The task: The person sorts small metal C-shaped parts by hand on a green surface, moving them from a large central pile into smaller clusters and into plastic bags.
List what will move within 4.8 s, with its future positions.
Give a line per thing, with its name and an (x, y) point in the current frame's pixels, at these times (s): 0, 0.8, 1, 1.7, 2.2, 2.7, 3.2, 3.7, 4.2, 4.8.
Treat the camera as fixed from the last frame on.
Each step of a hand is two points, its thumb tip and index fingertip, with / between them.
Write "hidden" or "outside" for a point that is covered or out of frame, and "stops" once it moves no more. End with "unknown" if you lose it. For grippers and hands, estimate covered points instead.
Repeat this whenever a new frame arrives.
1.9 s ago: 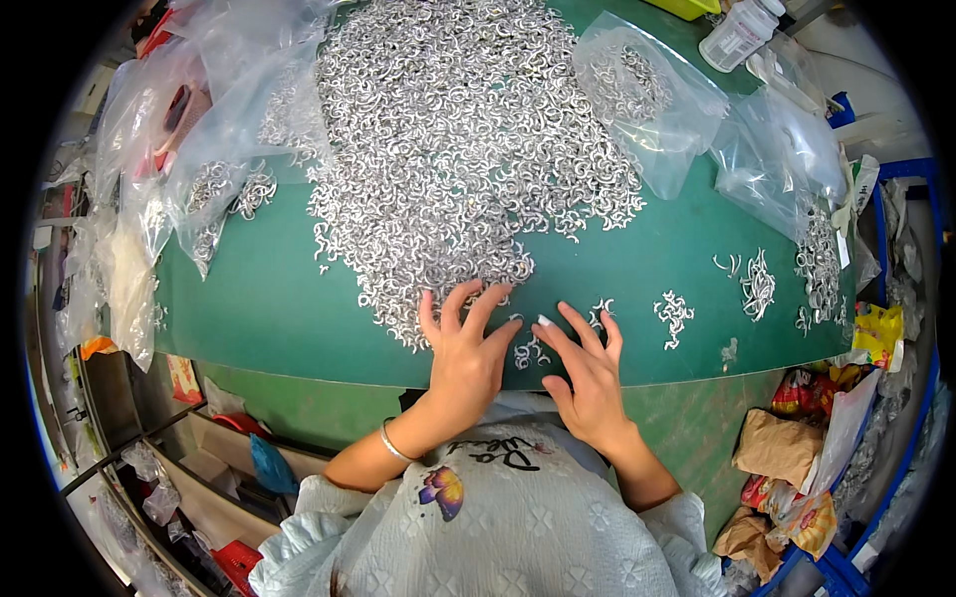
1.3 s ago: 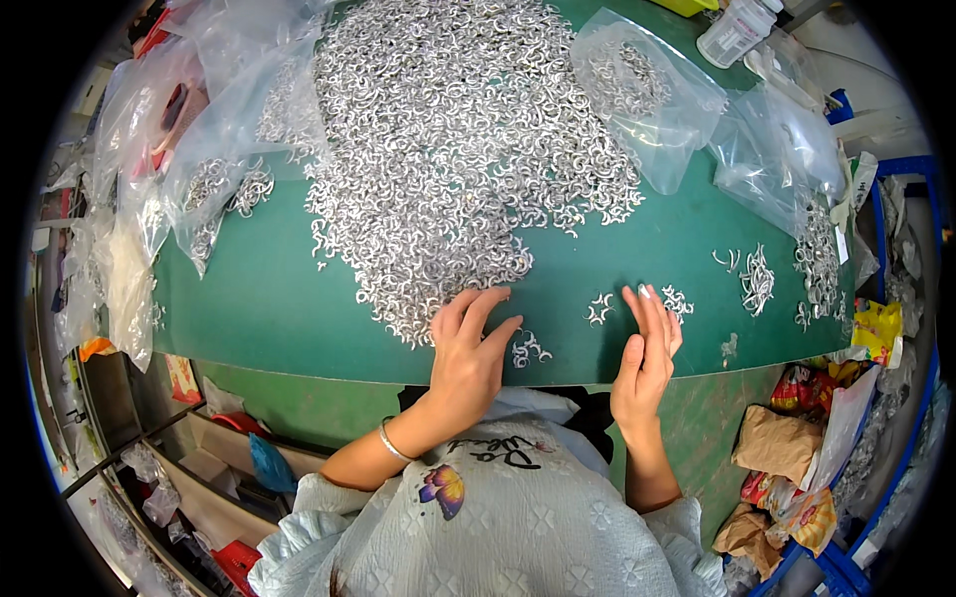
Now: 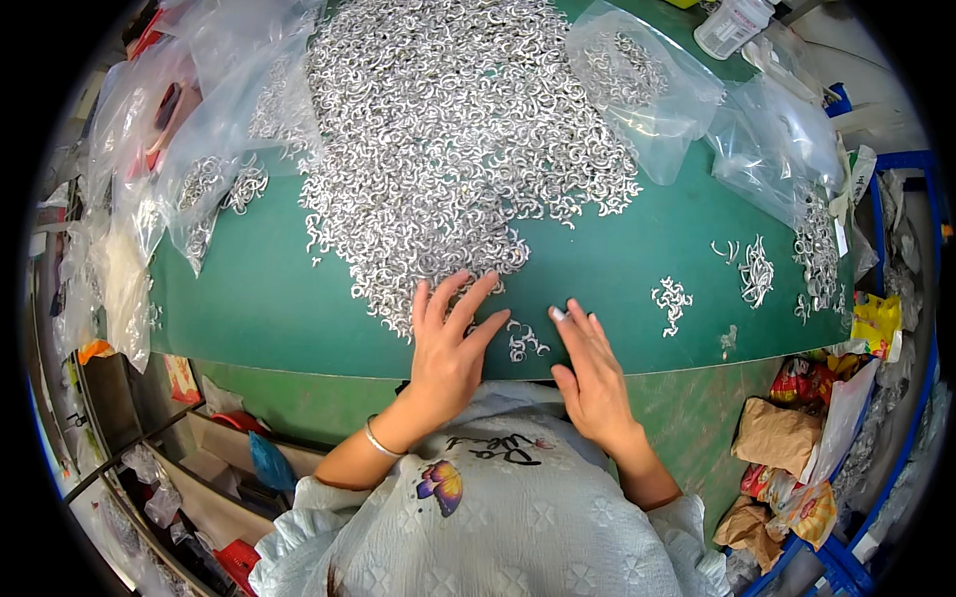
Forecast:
bunch of small metal C-shaped parts: (524, 342) (524, 342) (524, 342) (492, 333) (485, 328) (367, 332) (308, 307) (313, 314) (318, 320) (318, 320)
left hand: (477, 333)/(501, 312) (478, 265)/(495, 222) (477, 261)/(489, 218) (481, 334)/(491, 307) (495, 353)/(501, 334) (384, 341)/(383, 329) (329, 304)/(321, 293) (342, 298)/(318, 268) (494, 364)/(489, 335) (490, 352)/(483, 318)
right hand: (553, 366)/(559, 314) (536, 369)/(545, 309) (551, 355)/(563, 297) (510, 338)/(524, 278) (546, 293)/(554, 234) (536, 313)/(536, 273) (545, 304)/(548, 272) (532, 346)/(539, 303) (562, 319)/(570, 274) (536, 342)/(538, 301)

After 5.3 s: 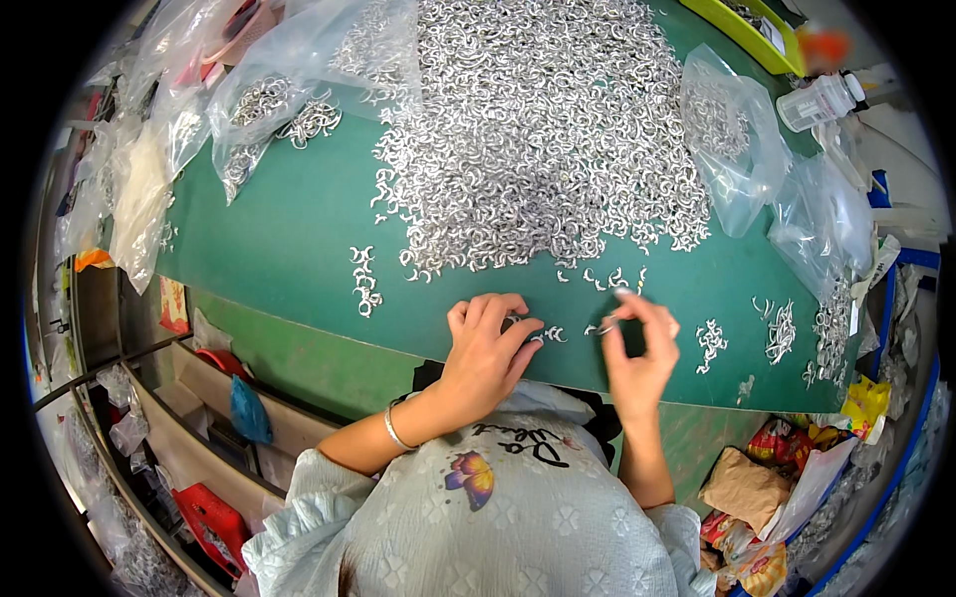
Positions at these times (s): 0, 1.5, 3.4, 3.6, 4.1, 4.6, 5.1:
left hand: (533, 349)/(539, 324) (527, 368)/(522, 319) (502, 344)/(507, 329) (476, 330)/(480, 316) (447, 312)/(444, 301) (448, 315)/(443, 304) (435, 316)/(425, 299)
right hand: (610, 324)/(619, 294) (606, 369)/(622, 337) (618, 374)/(648, 338) (618, 363)/(652, 324) (628, 355)/(667, 321) (597, 361)/(628, 319) (558, 384)/(588, 330)

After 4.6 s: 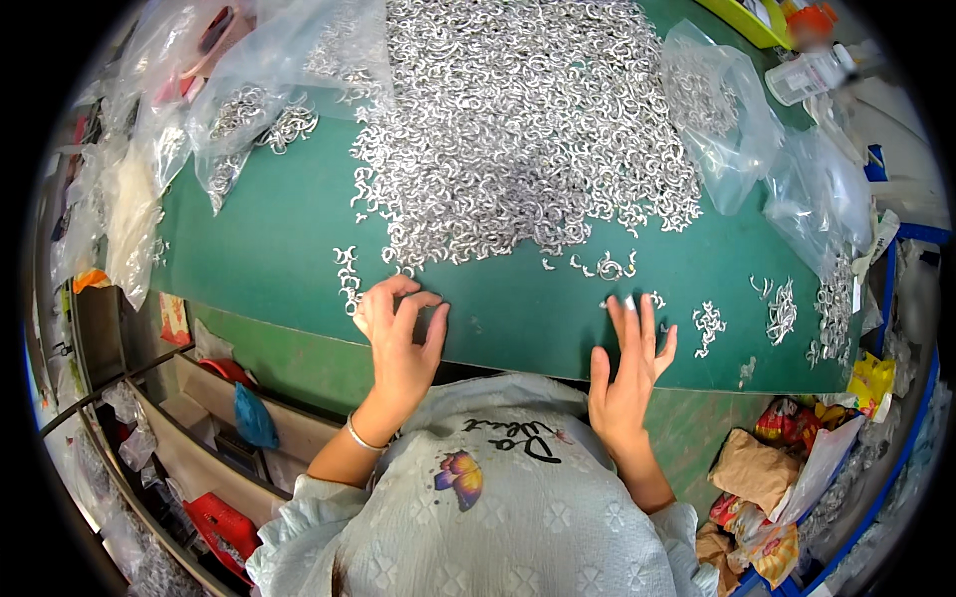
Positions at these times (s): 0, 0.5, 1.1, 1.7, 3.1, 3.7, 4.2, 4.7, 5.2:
silver metal ring: (609, 269) (609, 269) (609, 269) hidden hidden (568, 300) stops
left hand: (439, 310)/(433, 298) (426, 311)/(414, 295) (405, 301)/(402, 288) (574, 317)/(606, 283) (579, 339)/(582, 322) (565, 335)/(572, 312) (562, 356)/(570, 341) (540, 347)/(545, 324) (534, 346)/(540, 320)
right hand: (594, 350)/(624, 305) (555, 375)/(582, 318) (567, 379)/(596, 326) (626, 337)/(668, 295) (609, 323)/(618, 282) (597, 358)/(601, 330) (603, 350)/(601, 322) (632, 345)/(639, 319) (591, 364)/(596, 328)

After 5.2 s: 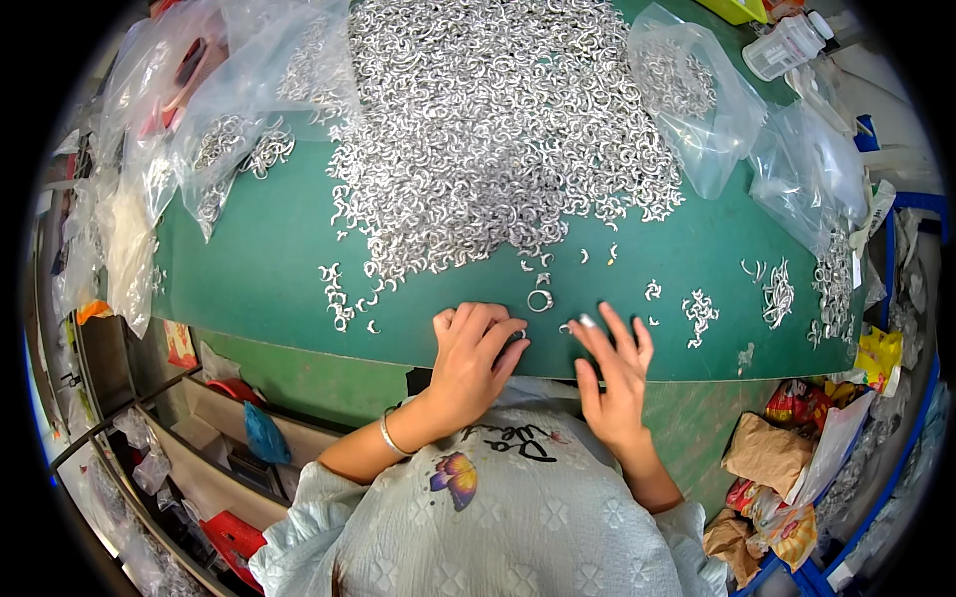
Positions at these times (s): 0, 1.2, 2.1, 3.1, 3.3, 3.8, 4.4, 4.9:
left hand: (520, 348)/(522, 322) (510, 330)/(517, 309) (501, 334)/(504, 320) (513, 341)/(523, 319) (491, 343)/(500, 325) (491, 347)/(494, 327) (456, 340)/(458, 321) (437, 325)/(438, 301)
right hand: (578, 361)/(580, 325) (584, 321)/(595, 276) (553, 329)/(558, 282) (555, 333)/(552, 302) (541, 336)/(532, 308) (536, 336)/(528, 305) (537, 347)/(535, 307) (555, 336)/(559, 298)

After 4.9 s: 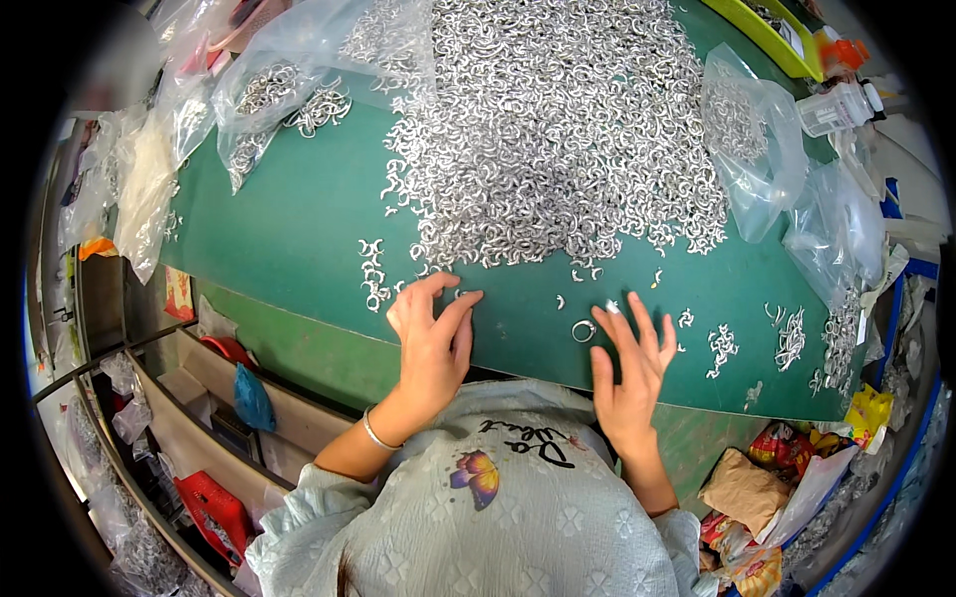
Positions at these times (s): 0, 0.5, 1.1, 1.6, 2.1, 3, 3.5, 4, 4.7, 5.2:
left hand: (470, 318)/(478, 294) (452, 308)/(457, 293) (482, 319)/(500, 307) (495, 314)/(513, 303) (540, 322)/(561, 301) (590, 331)/(611, 304) (605, 337)/(625, 313) (625, 336)/(646, 310) (662, 269)/(669, 255) (661, 218)/(661, 213)
right hand: (589, 348)/(600, 312) (611, 348)/(627, 312) (614, 341)/(651, 304) (625, 346)/(680, 311) (626, 335)/(687, 299) (630, 352)/(679, 310) (648, 302)/(711, 257) (649, 319)/(708, 270) (700, 357)/(734, 326) (707, 367)/(734, 341)

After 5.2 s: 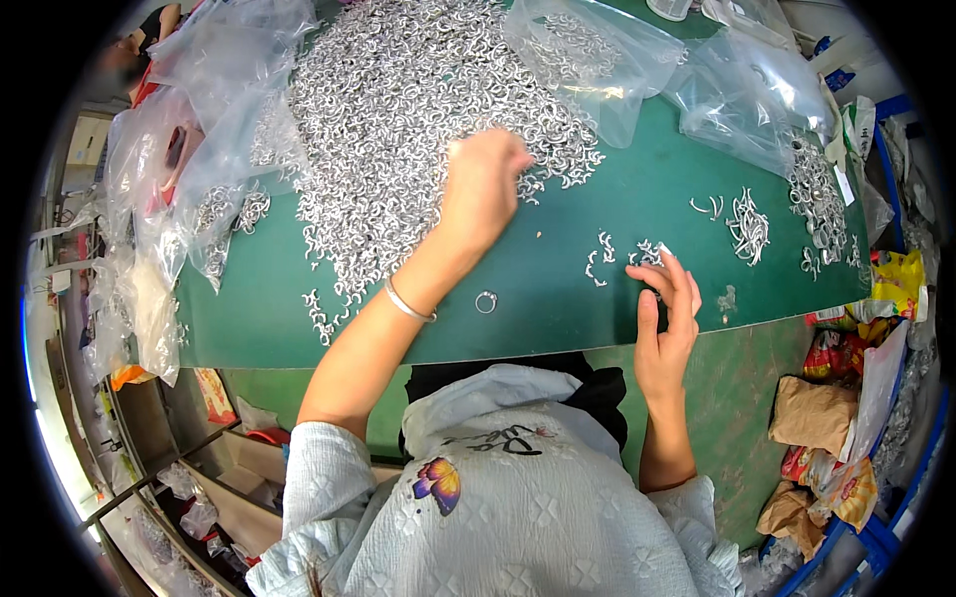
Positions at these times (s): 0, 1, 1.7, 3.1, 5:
silver metal ring: (485, 301) hidden hidden (486, 305) (447, 309)
left hand: (531, 173)/(526, 168) (568, 273)/(558, 216) (564, 320)/(560, 264) (508, 320)/(498, 287) (470, 323)/(457, 296)
right hand: (641, 291)/(659, 253) (647, 294)/(651, 268) (637, 293)/(640, 268) (558, 270)/(565, 220) (548, 314)/(544, 276)

